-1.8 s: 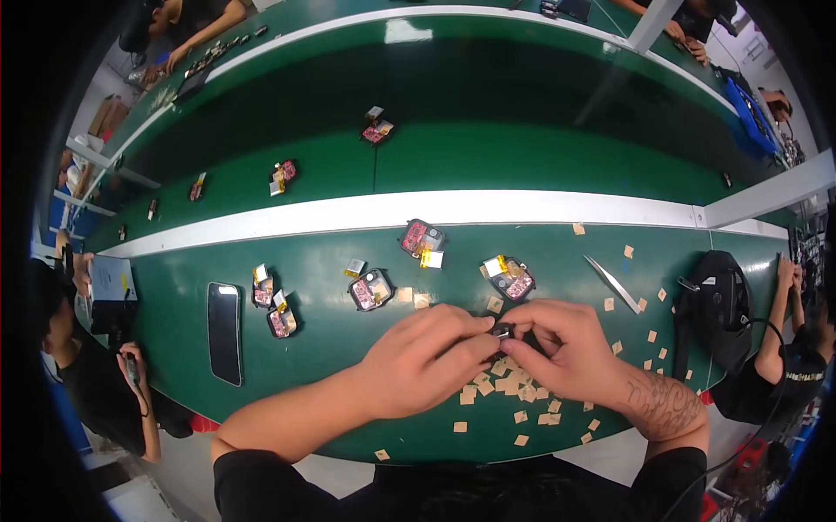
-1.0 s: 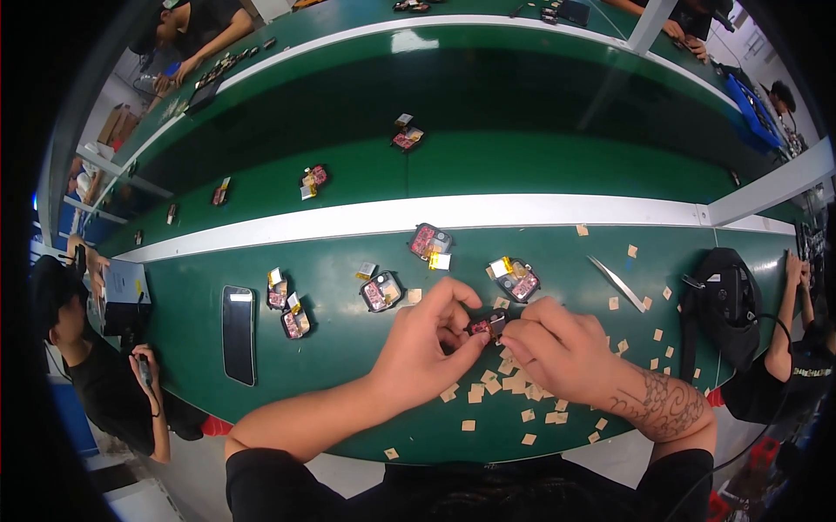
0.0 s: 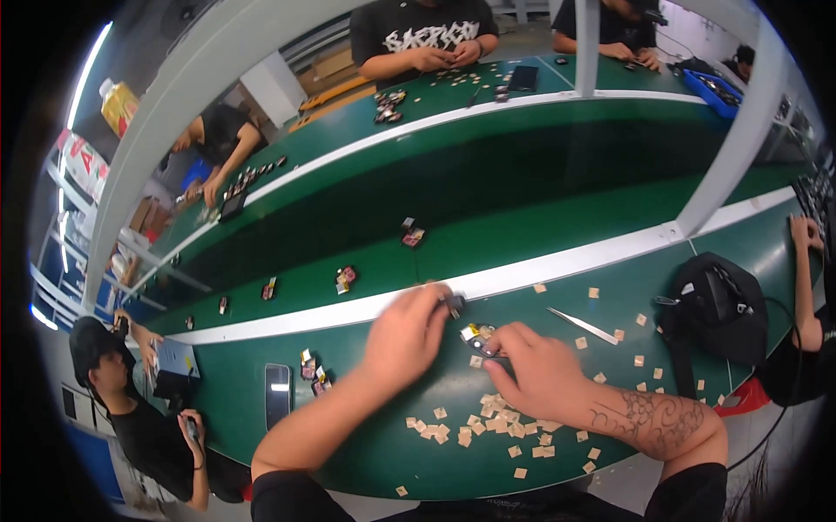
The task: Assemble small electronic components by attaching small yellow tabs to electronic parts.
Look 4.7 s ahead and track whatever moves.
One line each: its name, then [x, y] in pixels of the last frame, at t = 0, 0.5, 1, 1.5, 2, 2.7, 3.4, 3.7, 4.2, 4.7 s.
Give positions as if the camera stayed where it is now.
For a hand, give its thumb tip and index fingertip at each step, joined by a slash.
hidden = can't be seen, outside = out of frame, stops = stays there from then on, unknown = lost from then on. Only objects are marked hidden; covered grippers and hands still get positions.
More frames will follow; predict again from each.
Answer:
black watch module with battery: [452, 304] [540, 225] stops
black watch module with battery: [413, 236] [423, 233] [434, 229] [466, 381] [475, 380] [490, 378] [473, 369] [476, 361] [479, 357] [496, 366]
dark metal tweezers: [498, 355] hidden hidden hidden hidden hidden hidden hidden hidden [507, 370]
left hand: [442, 309]/[444, 296] [436, 237]/[423, 201] [436, 246]/[430, 206] [461, 399]/[460, 348] [473, 397]/[484, 348] [478, 400]/[480, 345] [474, 385]/[473, 350] [472, 378]/[471, 364] [473, 386]/[473, 370] [464, 396]/[467, 382]
right hand: [489, 366]/[498, 348] [489, 376]/[487, 368] [489, 376]/[474, 369] [498, 360]/[481, 348] [512, 384]/[504, 374] [500, 380]/[494, 355] [499, 374]/[492, 366] [496, 371]/[488, 357] [492, 361]/[480, 350] [492, 376]/[480, 364]

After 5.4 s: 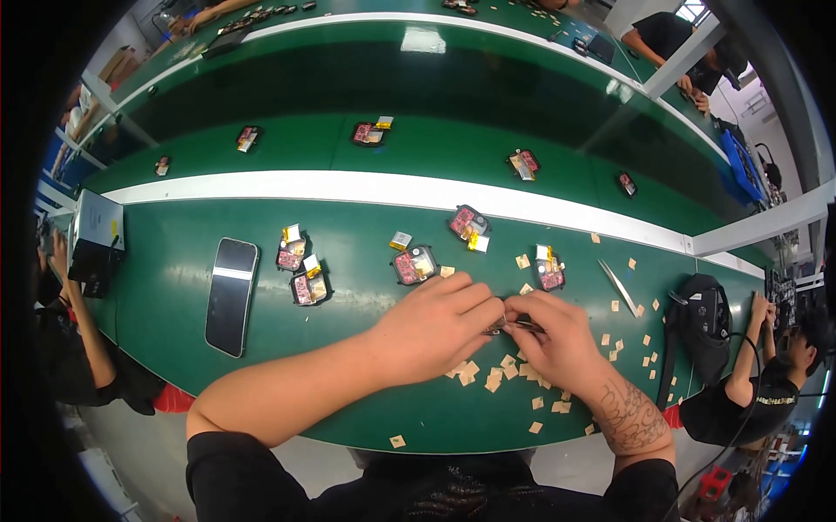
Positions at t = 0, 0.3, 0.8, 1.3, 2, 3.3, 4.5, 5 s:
black watch module with battery: [498, 324] [497, 322] [498, 322] [502, 323] [511, 323] [529, 321] hidden [642, 182]
black watch module with battery: [524, 164] [524, 164] [524, 164] [524, 164] [524, 164] [524, 164] [623, 191] [526, 265]
left hand: [482, 341]/[493, 316] [481, 340]/[493, 314] [485, 340]/[497, 310] [484, 339]/[493, 311] [478, 337]/[492, 307] [489, 326]/[491, 303] [587, 193]/[602, 171] [476, 269]/[497, 223]
right hand: [510, 327]/[504, 305] [508, 325]/[505, 304] [513, 321]/[509, 307] [509, 321]/[503, 307] [521, 333]/[510, 289] [504, 322]/[504, 308] [486, 312]/[481, 299] [501, 318]/[488, 302]

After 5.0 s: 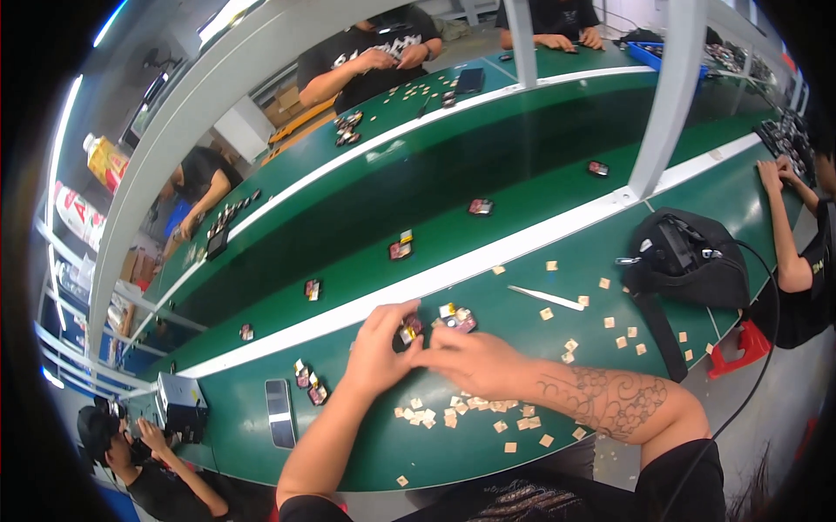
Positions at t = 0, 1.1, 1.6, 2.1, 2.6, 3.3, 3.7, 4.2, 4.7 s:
black watch module with battery: [409, 330] [448, 372] [447, 376] [438, 375] [435, 379] [440, 377] [433, 380] stops
dark metal tweezers: hidden [454, 366] [455, 370] [463, 358] [454, 377] [459, 373] [462, 370] [464, 386] [466, 384]
left hand: [420, 341]/[415, 304] [439, 387]/[435, 342] [443, 390]/[436, 343] [442, 391]/[426, 336] [440, 399]/[428, 338] [440, 398]/[446, 358] [438, 398]/[427, 344] [441, 402]/[429, 342] [439, 400]/[428, 349]
right hand: [436, 370]/[418, 363] [466, 369]/[455, 362] [469, 374]/[462, 367] [466, 367]/[454, 357] [467, 379]/[455, 372] [467, 377]/[460, 372] [456, 378]/[453, 369] [463, 388]/[441, 375] [462, 387]/[443, 374]

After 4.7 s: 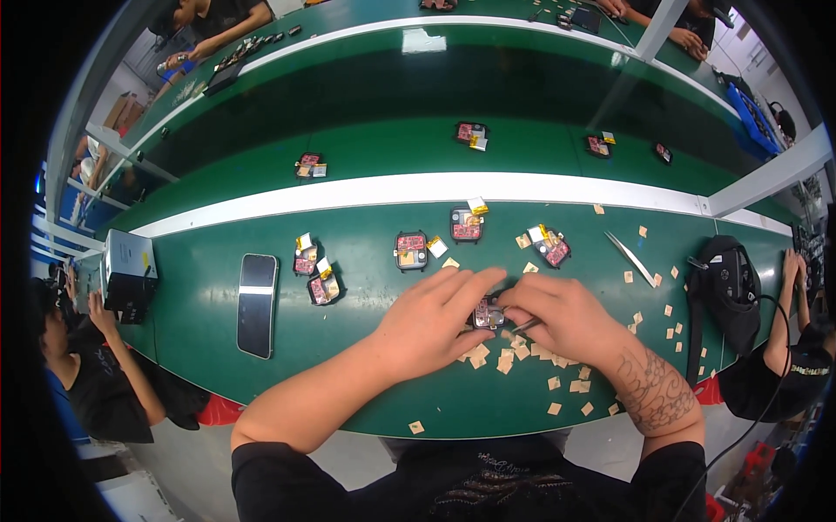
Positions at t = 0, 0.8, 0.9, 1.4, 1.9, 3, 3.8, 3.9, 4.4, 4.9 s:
black watch module with battery: [487, 315] [488, 310] [485, 308] [492, 322] [491, 324] [521, 148] [562, 132] stops
black watch module with battery: [598, 146] [598, 146] [598, 146] [598, 146] [598, 146] [598, 146] [718, 187] [725, 196] [627, 278] [505, 309]
dark metal tweezers: [525, 325] [531, 325] [529, 327] [527, 323] [521, 318] hidden hidden hidden hidden [519, 303]
left hand: [484, 335]/[504, 271] [477, 336]/[496, 317] [479, 337]/[496, 316] [484, 338]/[492, 313] [482, 341]/[486, 321] [474, 148]/[484, 139] [644, 172]/[660, 141] [645, 179]/[663, 146] [475, 288]/[476, 217] [496, 325]/[527, 268]
right hand: [515, 326]/[504, 306] [523, 323]/[506, 305] [520, 324]/[503, 304] [514, 324]/[502, 304] [508, 314]/[499, 305] [528, 248]/[537, 210] [478, 317]/[470, 311] [478, 316]/[470, 310] [502, 328]/[485, 318] [536, 311]/[524, 296]

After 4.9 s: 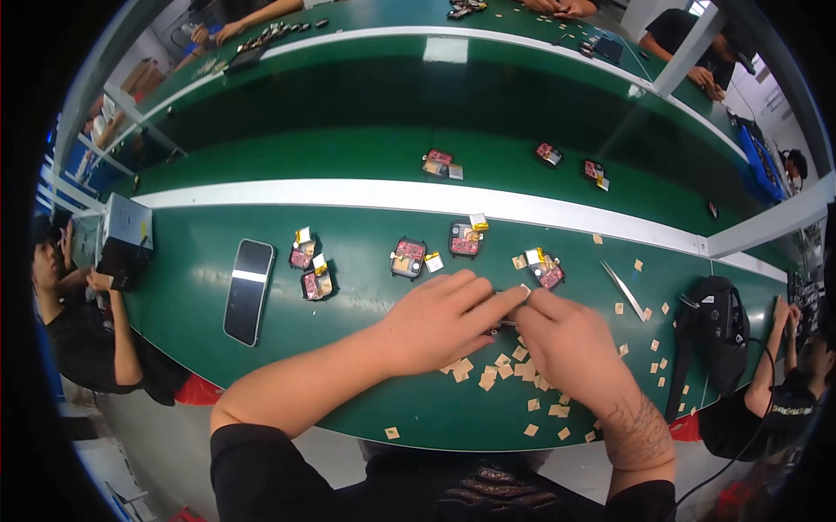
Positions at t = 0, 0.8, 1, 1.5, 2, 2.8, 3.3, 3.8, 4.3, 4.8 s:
black watch module with battery: [496, 326] [487, 320] [491, 327] [495, 322] [492, 320] [498, 325] [501, 330] [487, 327] [494, 309] [565, 166]
dark metal tweezers: [509, 322] [527, 312] [529, 309] [545, 321] [541, 317] [529, 321] [523, 327] hidden hidden hidden
left hand: [484, 342]/[522, 289] [480, 340]/[499, 287] [481, 345]/[500, 307] [482, 347]/[492, 328] [481, 345]/[491, 327] [485, 343]/[489, 320] [489, 345]/[496, 316] [484, 350]/[492, 319] [485, 324]/[479, 286] [569, 187]/[572, 171]
right hand: [525, 331]/[516, 316] [510, 317]/[512, 291] [507, 316]/[508, 296] [522, 333]/[514, 312] [523, 325]/[513, 309] [506, 326]/[504, 309] [509, 328]/[503, 314] [500, 327]/[495, 313] [498, 313]/[495, 298] [504, 307]/[517, 284]

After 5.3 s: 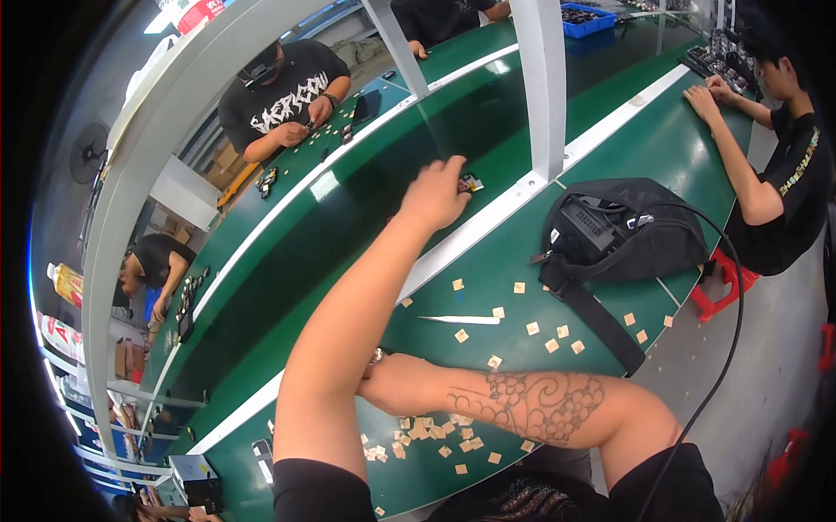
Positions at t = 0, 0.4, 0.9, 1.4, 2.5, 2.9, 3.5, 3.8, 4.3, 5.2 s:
black watch module with battery: [358, 264] [366, 253] [376, 237] stops
black watch module with battery: [466, 184] [442, 227] [392, 407] [400, 406] [402, 406] [404, 409] [404, 411] [402, 414] [398, 418] [394, 403]
left hand: [459, 195]/[456, 165] [436, 242]/[446, 194] [395, 419]/[373, 381] [398, 421]/[369, 380] [400, 426]/[374, 379] [400, 430]/[378, 382] [400, 431]/[376, 381] [399, 430]/[371, 387] [397, 432]/[369, 390] [392, 421]/[366, 390]
right hand: [370, 390]/[355, 385] [354, 403]/[345, 396] [375, 375]/[360, 374] [404, 405]/[394, 404] [406, 411]/[396, 407] [405, 418]/[399, 412] [405, 416]/[399, 409] [416, 411]/[403, 405] [400, 413]/[399, 406] [398, 393]/[382, 386]

